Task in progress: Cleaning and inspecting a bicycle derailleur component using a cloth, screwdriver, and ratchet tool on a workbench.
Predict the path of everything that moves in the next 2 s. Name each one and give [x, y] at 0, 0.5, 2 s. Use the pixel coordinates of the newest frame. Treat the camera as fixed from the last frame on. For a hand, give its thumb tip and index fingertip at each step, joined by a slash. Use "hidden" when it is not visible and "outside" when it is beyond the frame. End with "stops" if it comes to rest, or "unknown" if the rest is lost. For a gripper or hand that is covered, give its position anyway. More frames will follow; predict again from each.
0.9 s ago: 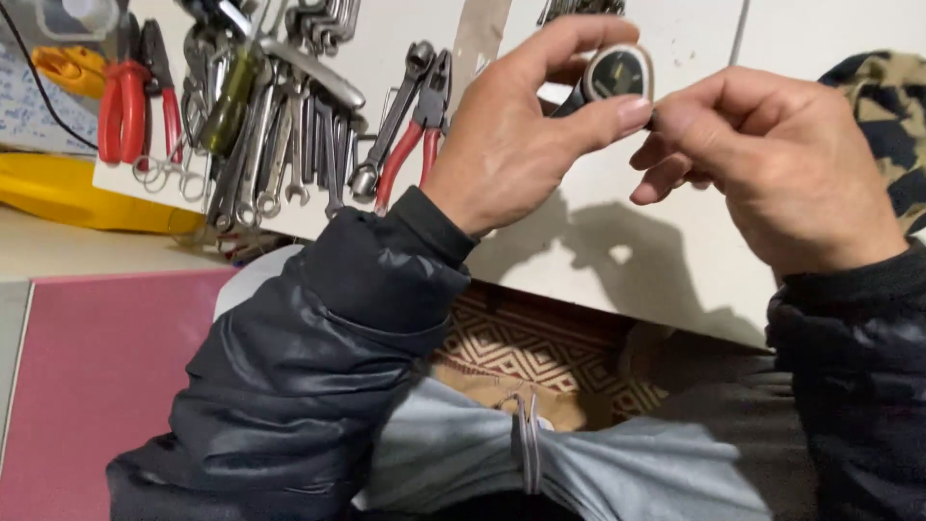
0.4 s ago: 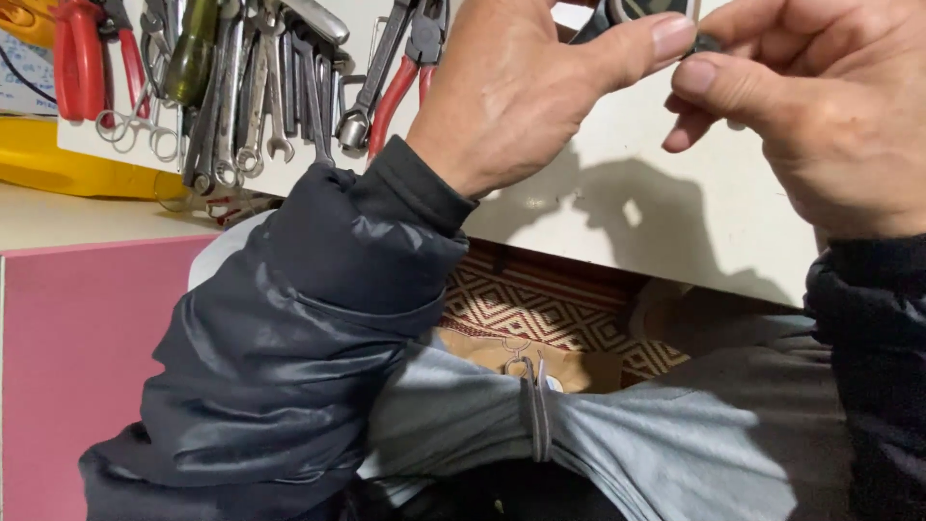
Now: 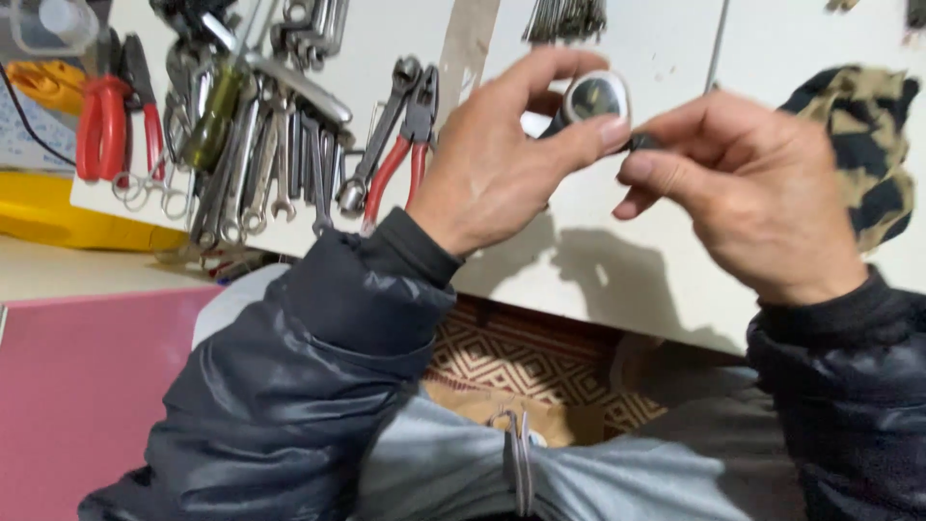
silver and black derailleur component: [590, 104] [578, 160] [611, 158]
small black adjuster screw: [642, 142] hidden [682, 207]
left hand: [617, 126]/[602, 71] [602, 181]/[581, 132] [341, 168]/[328, 110]
right hand: [624, 167]/[629, 150] [616, 200]/[617, 187] outside

